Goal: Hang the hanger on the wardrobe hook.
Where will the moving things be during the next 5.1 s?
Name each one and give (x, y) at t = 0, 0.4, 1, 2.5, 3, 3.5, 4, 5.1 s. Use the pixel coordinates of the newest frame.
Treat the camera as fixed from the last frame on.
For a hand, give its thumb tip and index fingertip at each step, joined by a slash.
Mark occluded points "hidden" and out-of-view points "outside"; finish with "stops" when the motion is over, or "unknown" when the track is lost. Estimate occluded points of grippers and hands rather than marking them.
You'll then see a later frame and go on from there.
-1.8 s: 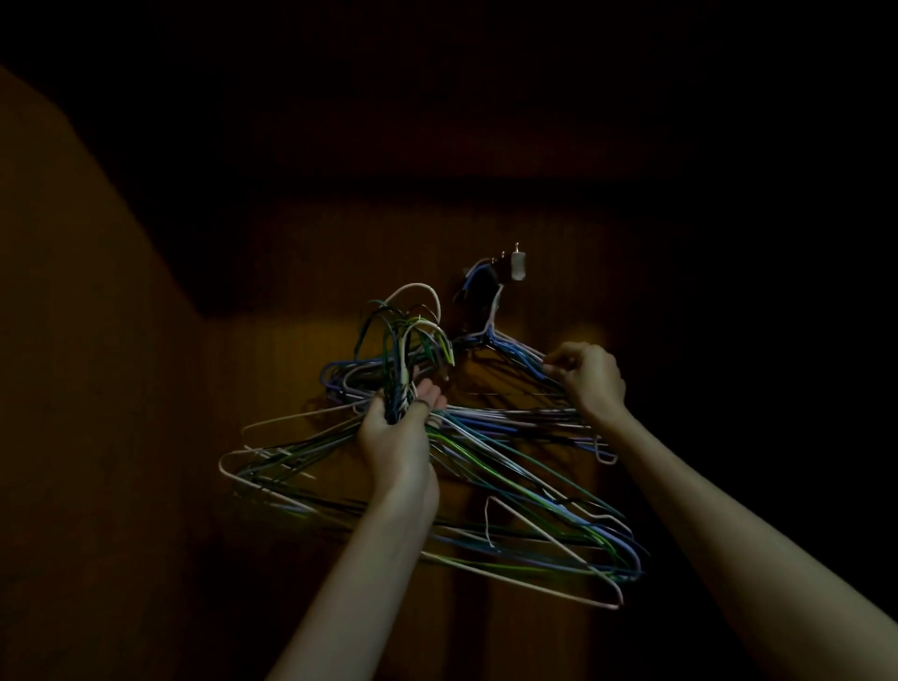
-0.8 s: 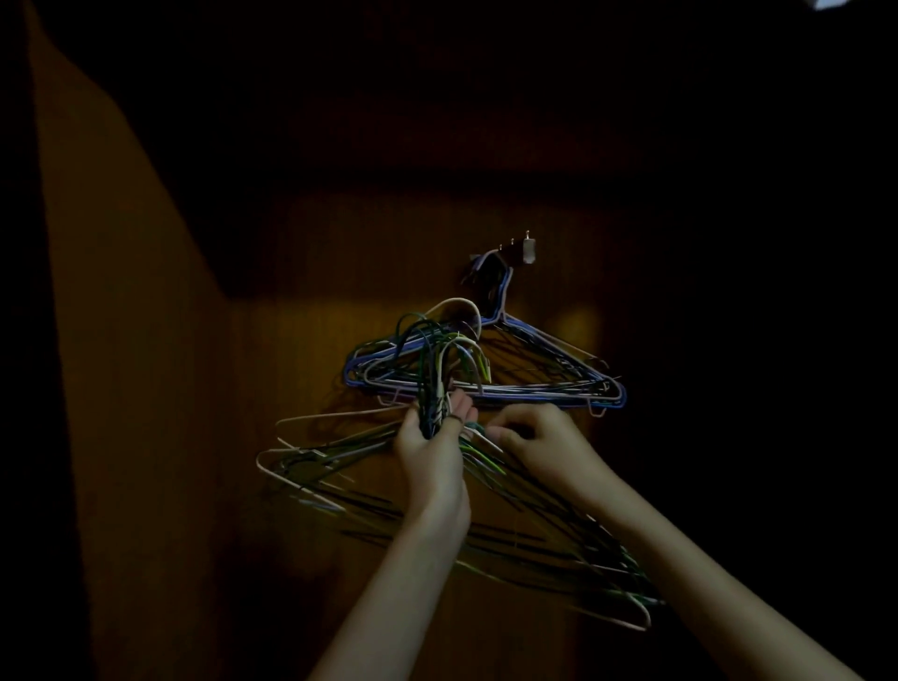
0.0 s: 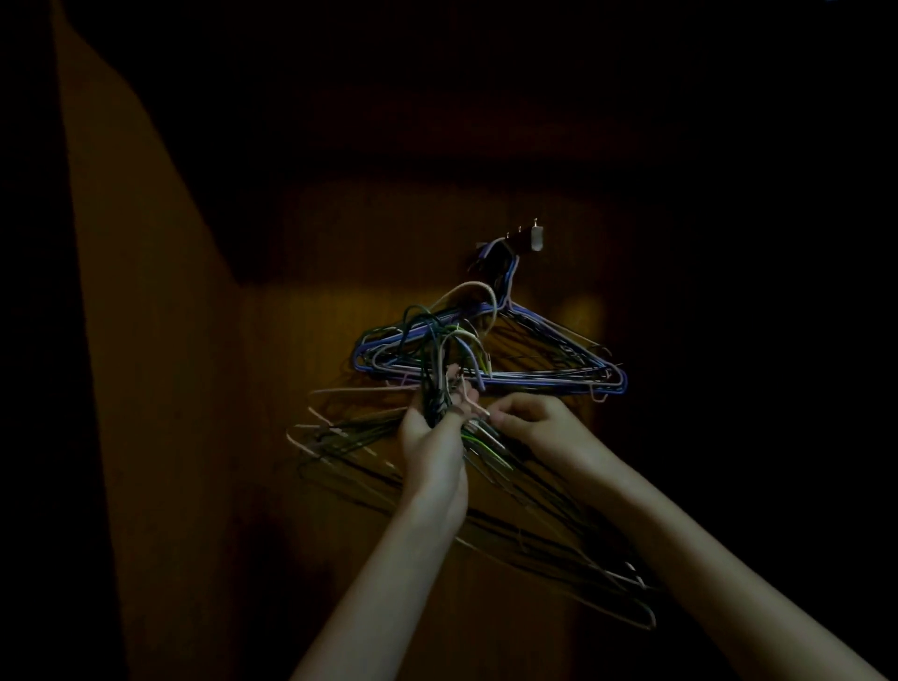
bunch of wire hangers: (474, 470) (448, 501) (466, 473) (470, 456) (464, 480) (454, 481) (464, 457) (462, 427)
pale pink wire hanger: (474, 428) (504, 412) (561, 373) (501, 352) stops
dark green wire hanger: hidden hidden hidden hidden (467, 451) (503, 412) (554, 352) (499, 358)
left hand: (475, 403)/(454, 379) (430, 418)/(408, 389) (451, 397)/(432, 368) (460, 389)/(429, 364) (460, 409)/(425, 383) (437, 411)/(401, 386) (448, 390)/(435, 362) (449, 367)/(407, 351)
right hand: (488, 410)/(476, 421) (536, 394)/(530, 388) (616, 344)/(593, 324) (501, 382)/(489, 380) (480, 408)/(468, 417) (531, 385)/(523, 380) (581, 308)/(576, 304) (542, 321)/(537, 317)

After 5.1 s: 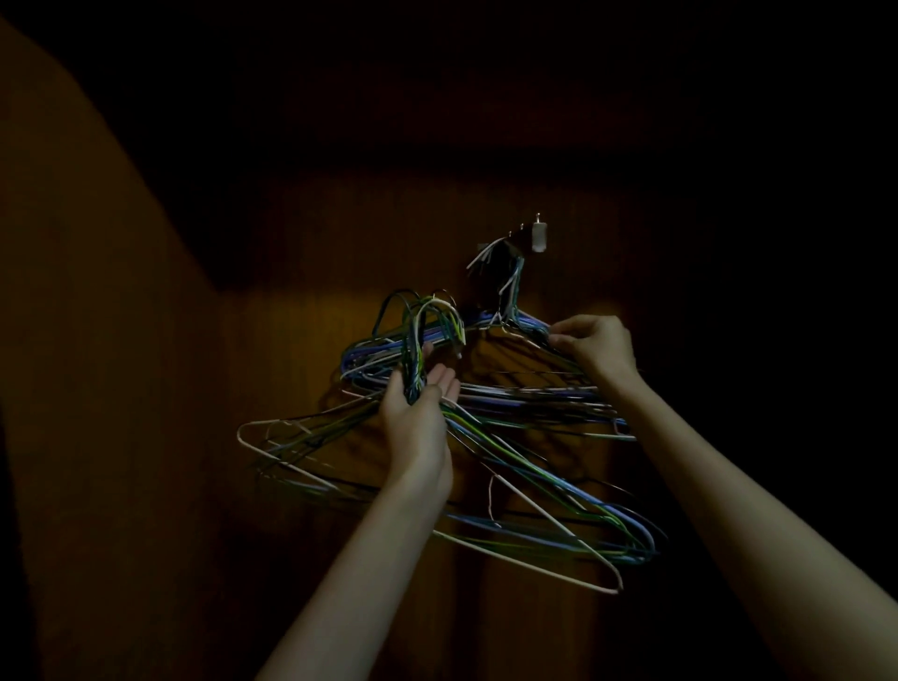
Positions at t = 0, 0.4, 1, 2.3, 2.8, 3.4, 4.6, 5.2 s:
bunch of wire hangers: (452, 461) (451, 486) (402, 551) outside outside (446, 568) (459, 445) (456, 452)
thin cream wire hanger: hidden hidden (411, 508) (481, 662) (468, 592) (467, 515) (521, 362) (513, 366)
left hand: (436, 390)/(391, 369) (433, 404)/(395, 378) (395, 449)/(354, 414) (375, 561)/(384, 493) (400, 556)/(407, 487) (435, 463)/(421, 420) (442, 376)/(436, 344) (439, 380)/(415, 351)
right hand: (551, 333)/(546, 328) (496, 392)/(484, 383) (443, 443)/(431, 455) (482, 557)/(489, 541) (468, 473)/(459, 479) (531, 506)/(533, 491) (587, 335)/(584, 329) (573, 349)/(565, 347)

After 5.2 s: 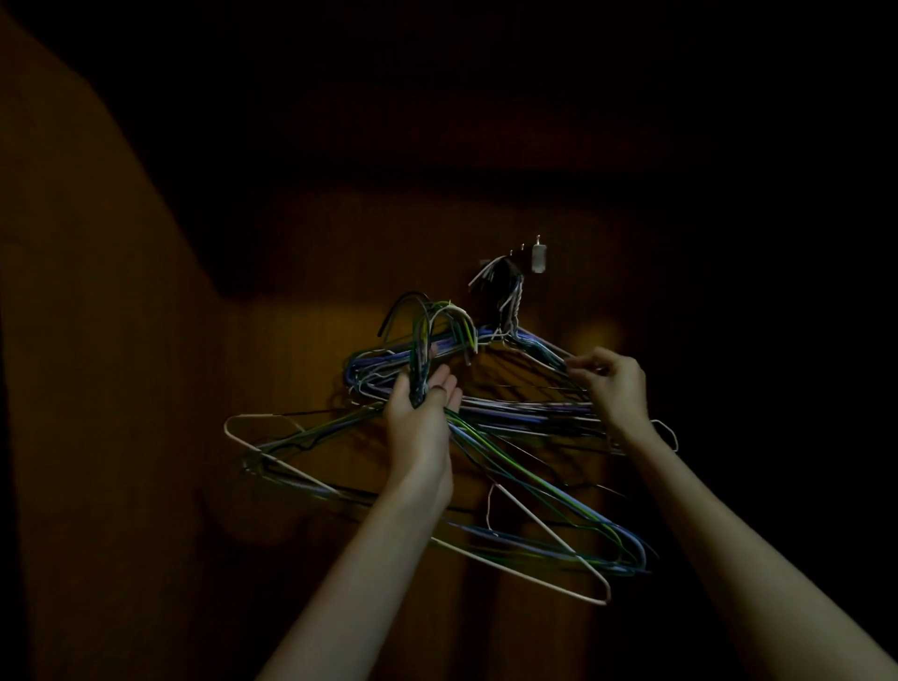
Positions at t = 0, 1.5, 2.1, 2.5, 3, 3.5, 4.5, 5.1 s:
bunch of wire hangers: (452, 466) (401, 586) (433, 536) (447, 489) (439, 465) (438, 479) (393, 551) (403, 524)
thin cream wire hanger: (511, 382) (493, 387) (493, 387) (493, 387) hidden hidden hidden hidden
black wire hanger: hidden (446, 518) (497, 452) (555, 373) (507, 380) (503, 383) (494, 388) (494, 388)
thin dark green wire hanger: hidden hidden hidden hidden hidden hidden (417, 511) (490, 458)
left hand: (437, 394)/(415, 365) (386, 479)/(367, 435) (414, 434)/(417, 389) (425, 404)/(408, 372) (420, 388)/(398, 360) (420, 391)/(399, 370) (389, 441)/(373, 407) (393, 425)/(386, 389)
right hand: (570, 367)/(562, 364) (475, 458)/(464, 453) (562, 430)/(560, 424) (606, 346)/(605, 340) (561, 348)/(558, 349) (560, 360)/(562, 350) (455, 447)/(442, 453) (505, 411)/(509, 409)

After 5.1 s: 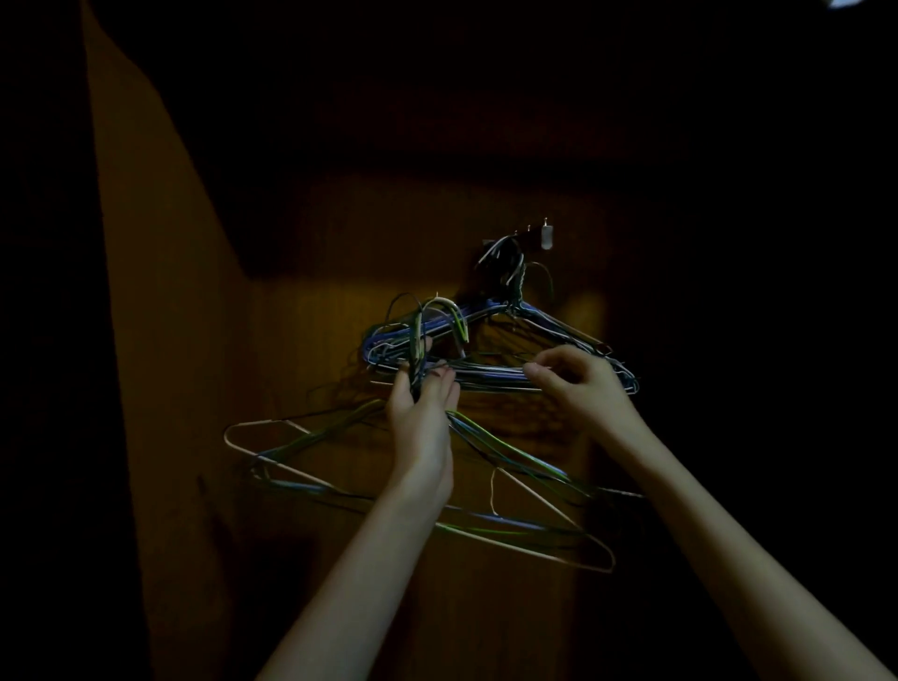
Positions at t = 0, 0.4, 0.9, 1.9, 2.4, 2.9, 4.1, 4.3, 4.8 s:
bunch of wire hangers: (446, 452) (457, 491) (440, 580) (474, 552) (496, 465) (484, 417) (479, 437) (479, 452) (450, 475)
thin dark green wire hanger: (512, 400) (532, 448) (557, 553) (494, 501) (520, 412) (538, 334) (510, 347) stops
lavender blue hanger: hidden hidden hidden hidden hidden hidden (479, 437) (479, 452) (456, 472)
left hand: (436, 374)/(424, 348) (444, 403)/(445, 367) (429, 464)/(437, 419) (477, 437)/(453, 415) (499, 370)/(476, 357) (479, 340)/(473, 321) (468, 355)/(465, 334) (469, 367)/(473, 347) (449, 392)/(439, 374)
right hand: (523, 362)/(525, 361) (520, 376)/(509, 376) (532, 467)/(524, 455) (501, 432)/(495, 422) (585, 398)/(583, 397) (585, 305)/(582, 305) (532, 359)/(525, 352) (491, 403)/(479, 404) (463, 430)/(462, 440)

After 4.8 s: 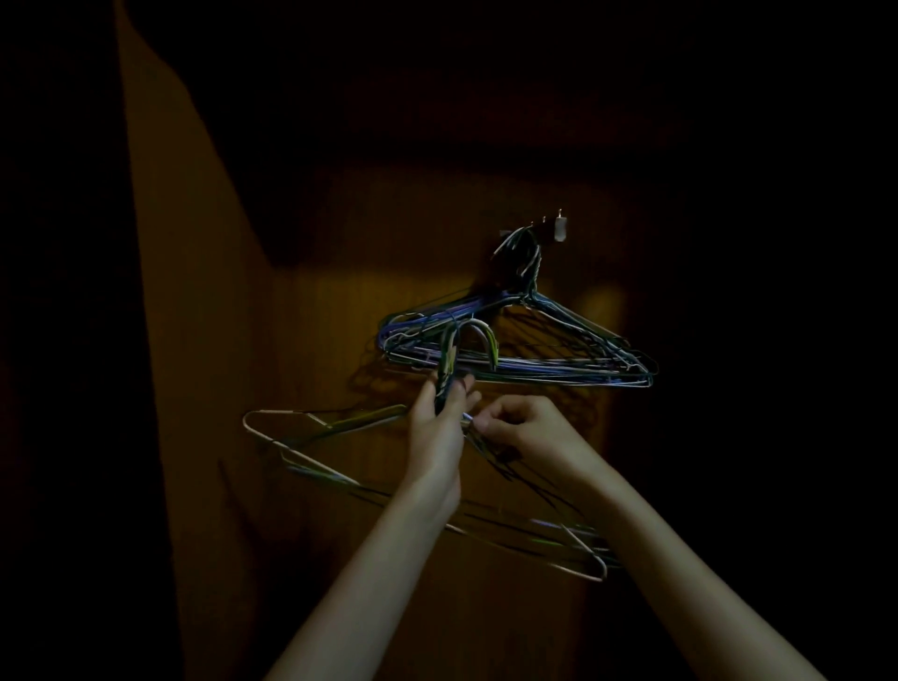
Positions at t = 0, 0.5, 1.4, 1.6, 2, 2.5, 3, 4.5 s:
bunch of wire hangers: (457, 461) (461, 474) (435, 536) (434, 536) (468, 519) (481, 468) (490, 418) (454, 430)
lavender blue hanger: (463, 458) (518, 417) (512, 516) (527, 502) (509, 468) (510, 418) (561, 328) (524, 336)
lime green wire hanger: hidden hidden hidden hidden hidden (481, 465) (490, 416) (481, 423)
left hand: (458, 381)/(450, 363) (448, 384)/(447, 359) (434, 431)/(445, 399) (433, 431)/(445, 397) (468, 422)/(476, 393) (473, 383)/(471, 362) (478, 340)/(481, 318) (478, 386)/(450, 341)
right hand: (472, 418)/(469, 427) (530, 385)/(524, 388) (504, 461)/(513, 451) (510, 436)/(505, 444) (494, 397)/(487, 403) (555, 414)/(558, 405) (619, 324)/(616, 317) (508, 385)/(495, 378)

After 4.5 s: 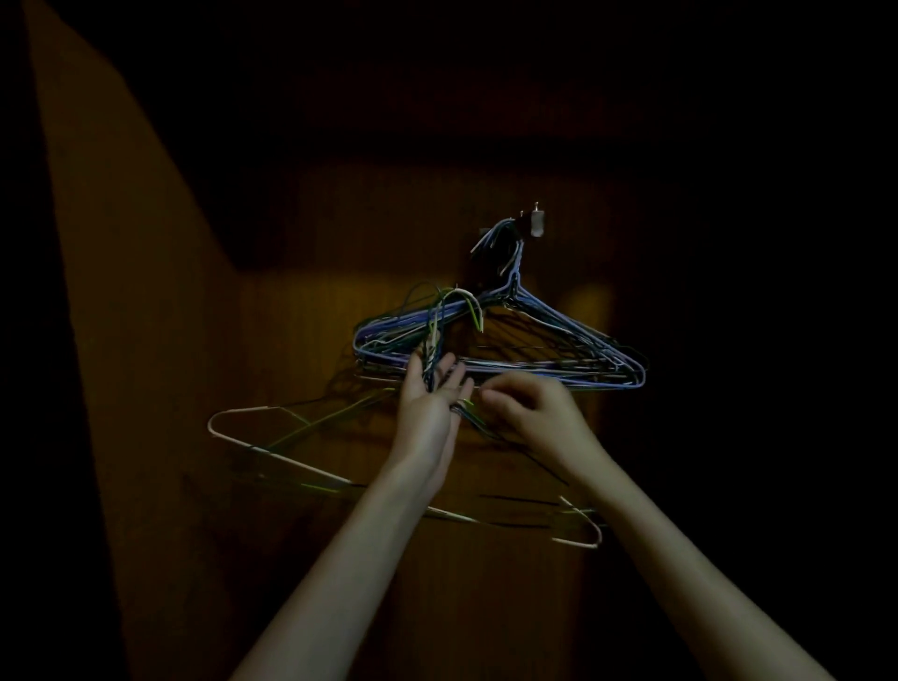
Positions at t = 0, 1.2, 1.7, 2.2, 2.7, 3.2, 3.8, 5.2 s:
bunch of wire hangers: (428, 444) (416, 537) (417, 549) (435, 516) (443, 454) (448, 417) (434, 416) (403, 482)
lime green wire hanger: (456, 435) (512, 503) (500, 532) (484, 483) (496, 418) (526, 338) (508, 346) (504, 350)
deep green wire hanger: hidden hidden hidden hidden hidden (452, 420) (440, 419) (466, 451)
left hand: (452, 396)/(423, 346) (437, 485)/(426, 408) (441, 496)/(436, 413) (465, 464)/(443, 398) (475, 414)/(462, 350) (480, 375)/(438, 334) (464, 374)/(440, 327) (425, 422)/(414, 383)
right hand: (484, 394)/(471, 387) (500, 439)/(487, 432) (495, 463)/(494, 453) (483, 417)/(476, 417) (573, 394)/(566, 389) (598, 310)/(593, 307) (563, 325)/(560, 322) (506, 405)/(500, 410)

